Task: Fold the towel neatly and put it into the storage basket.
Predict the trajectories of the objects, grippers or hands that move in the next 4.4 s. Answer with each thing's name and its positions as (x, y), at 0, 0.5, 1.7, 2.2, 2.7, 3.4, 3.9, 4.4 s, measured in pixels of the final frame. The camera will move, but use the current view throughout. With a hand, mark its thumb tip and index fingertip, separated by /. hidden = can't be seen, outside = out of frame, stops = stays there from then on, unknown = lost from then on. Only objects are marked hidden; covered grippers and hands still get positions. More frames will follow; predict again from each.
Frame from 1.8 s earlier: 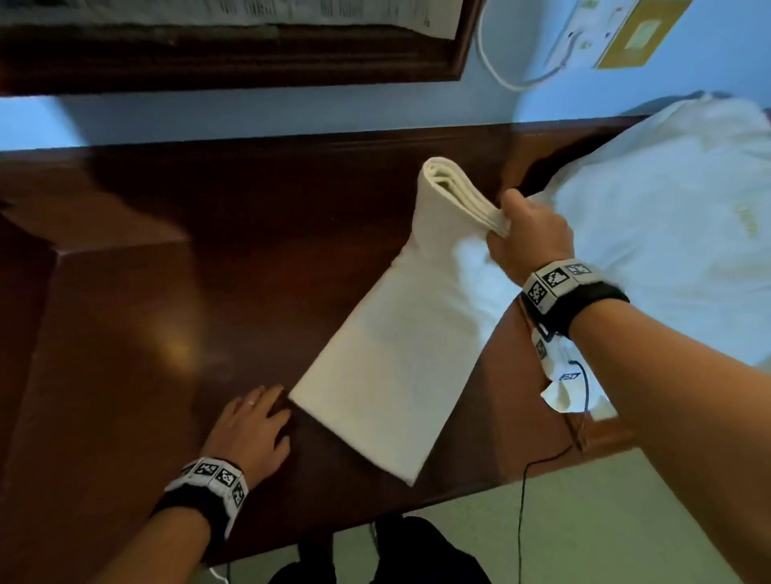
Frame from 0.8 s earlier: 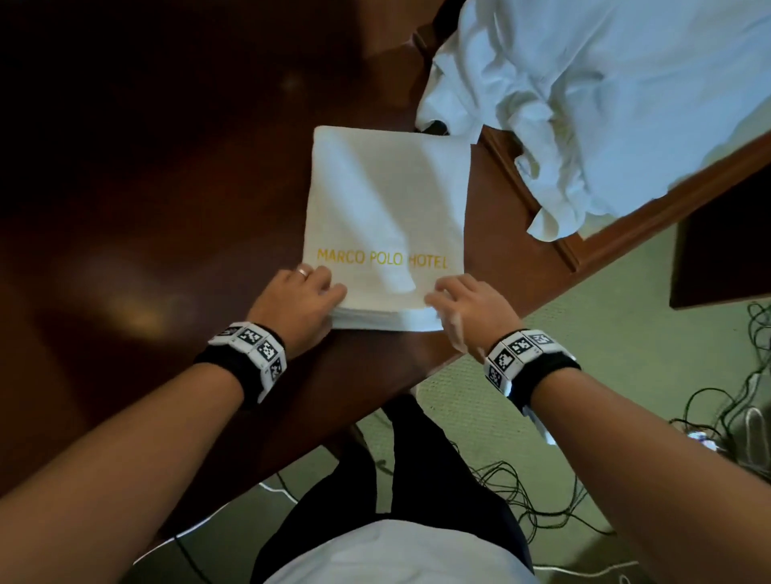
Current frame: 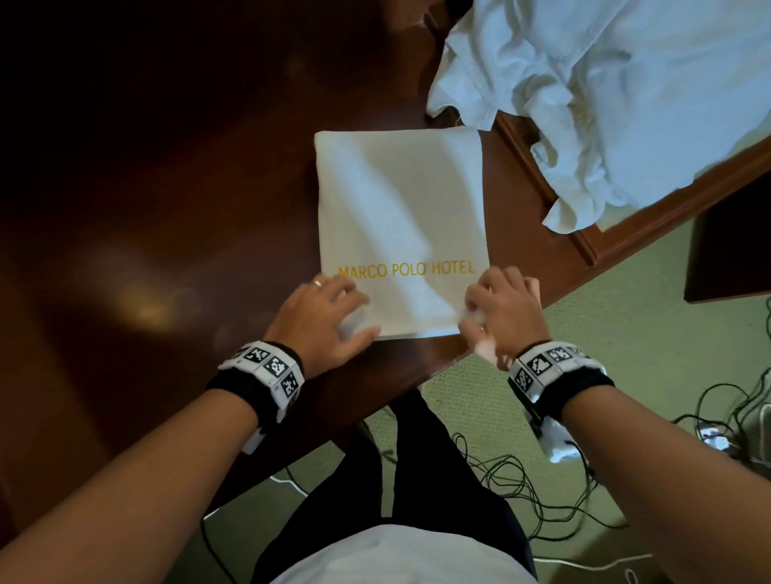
white hotel towel with gold lettering: (402, 232) (406, 232) (411, 247) (654, 161) outside outside outside outside
left hand: (375, 327)/(362, 303) (344, 254)/(313, 204) (382, 276)/(360, 272) (621, 135)/(573, 126) outside outside outside outside
right hand: (469, 318)/(476, 309) (457, 253)/(474, 217) (455, 270)/(481, 273) (733, 158)/(753, 168) outside outside outside outside

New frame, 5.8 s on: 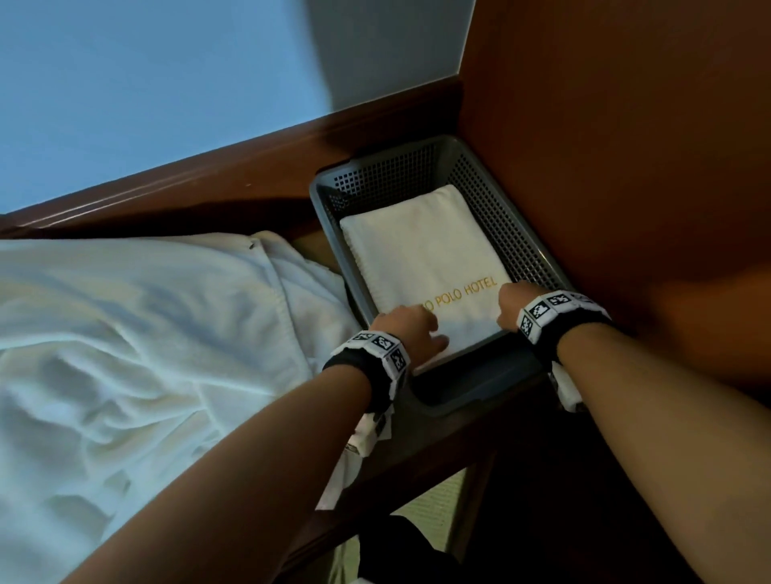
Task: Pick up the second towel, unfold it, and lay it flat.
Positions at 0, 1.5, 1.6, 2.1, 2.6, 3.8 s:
white hotel towel with gold lettering: (426, 271) (348, 302) stops
white hotel towel with gold lettering: (120, 385) outside outside outside outside outside
left hand: (447, 338)/(432, 331) outside outside unknown
right hand: (510, 319)/(516, 323) outside outside outside unknown

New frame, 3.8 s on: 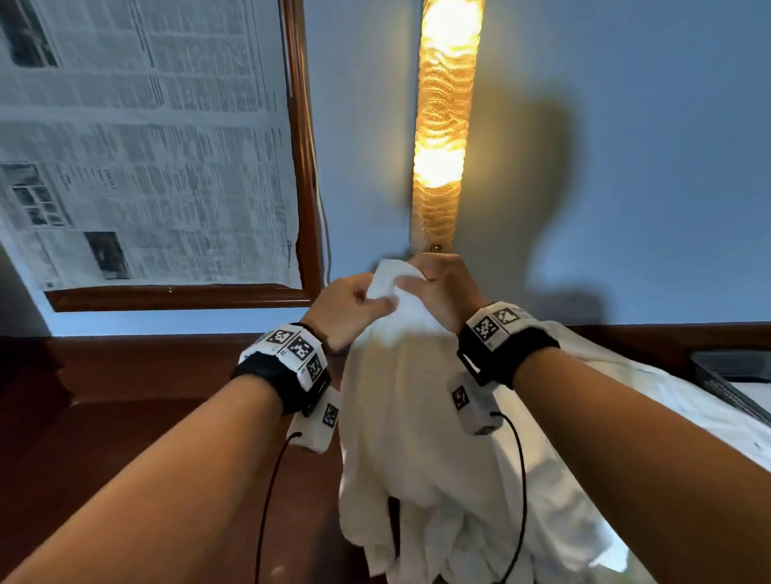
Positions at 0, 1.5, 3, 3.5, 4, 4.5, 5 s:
white hotel towel with gold lettering: (410, 415) (324, 423) (278, 532) outside outside outside outside
left hand: (396, 296)/(389, 308) (208, 281)/(226, 298) (92, 258)/(179, 296) outside outside outside unknown
right hand: (402, 281)/(402, 288) (480, 372)/(484, 372) (271, 421)/(300, 425) (114, 507)/(68, 501) outside outside unknown

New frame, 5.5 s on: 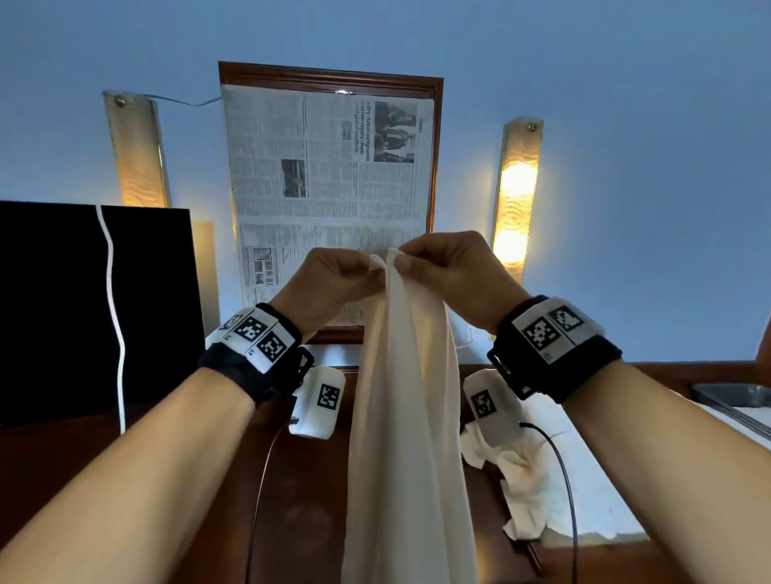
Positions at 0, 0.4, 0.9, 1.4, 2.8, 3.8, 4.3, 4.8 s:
white hotel towel with gold lettering: (407, 434) (373, 448) (396, 467) (421, 458) (391, 502) (358, 516) (413, 501) (482, 479)
left hand: (394, 277)/(397, 279) (391, 289)/(378, 299) (395, 331)/(393, 338) (394, 306)/(387, 329) (400, 360)/(404, 370) (374, 374)/(372, 388) (417, 391)/(408, 407) (437, 456)/(426, 471)
right hand: (400, 259)/(393, 266) (389, 283)/(391, 296) (396, 310)/(406, 316) (455, 432)/(459, 448) (403, 380)/(403, 382) (475, 513)/(475, 493) (427, 378)/(421, 381) (478, 330)/(473, 333)

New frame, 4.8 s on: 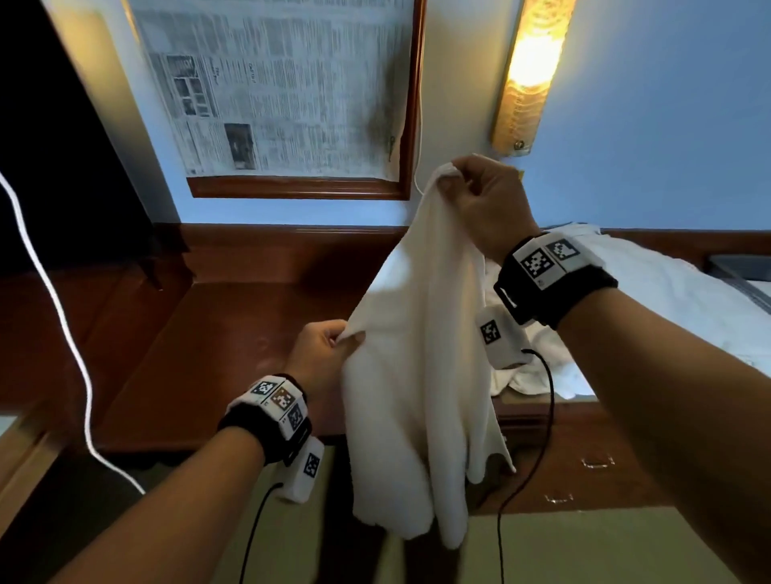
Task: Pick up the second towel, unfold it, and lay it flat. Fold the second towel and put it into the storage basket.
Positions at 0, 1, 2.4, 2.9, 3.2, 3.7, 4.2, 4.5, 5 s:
white hotel towel with gold lettering: (422, 361) (352, 346) (261, 440) (265, 391) (305, 339) (318, 358) (315, 350) stops
left hand: (373, 334)/(365, 346) (312, 411)/(307, 405) (31, 363)/(53, 358) (72, 319)/(94, 310) unknown
right hand: (442, 175)/(434, 178) (404, 201)/(394, 195) (489, 372)/(484, 374) (478, 331)/(471, 317) (450, 250)/(448, 241) (380, 351)/(392, 337) (375, 345)/(387, 331) (376, 350)/(388, 335) (375, 368)/(386, 350)

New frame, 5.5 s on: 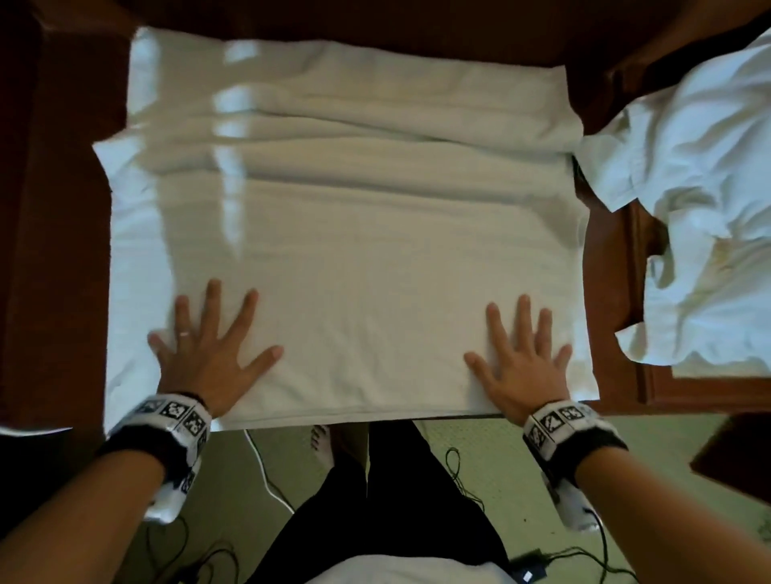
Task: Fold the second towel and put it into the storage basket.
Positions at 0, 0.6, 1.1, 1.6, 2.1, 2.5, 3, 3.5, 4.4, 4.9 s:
white hotel towel with gold lettering: (352, 247) (350, 263) (342, 274) (342, 270) (348, 276) (346, 270) (346, 293) (348, 259) (347, 252) (339, 254)
left hand: (283, 349)/(254, 292) (259, 410)/(235, 352) (289, 402)/(259, 345) (289, 402)/(260, 345) (298, 427)/(261, 347) (238, 446)/(269, 383) (139, 442)/(166, 459) (92, 262)/(113, 276) (249, 350)/(224, 299) (306, 358)/(288, 300)
right hand: (470, 354)/(491, 307) (560, 382)/(566, 365) (589, 390)/(595, 387) (593, 405)/(593, 391) (550, 407)/(561, 372) (504, 427)/(476, 379) (542, 421)/(536, 414) (576, 265)/(561, 267) (462, 326)/(486, 283) (447, 311)/(457, 266)

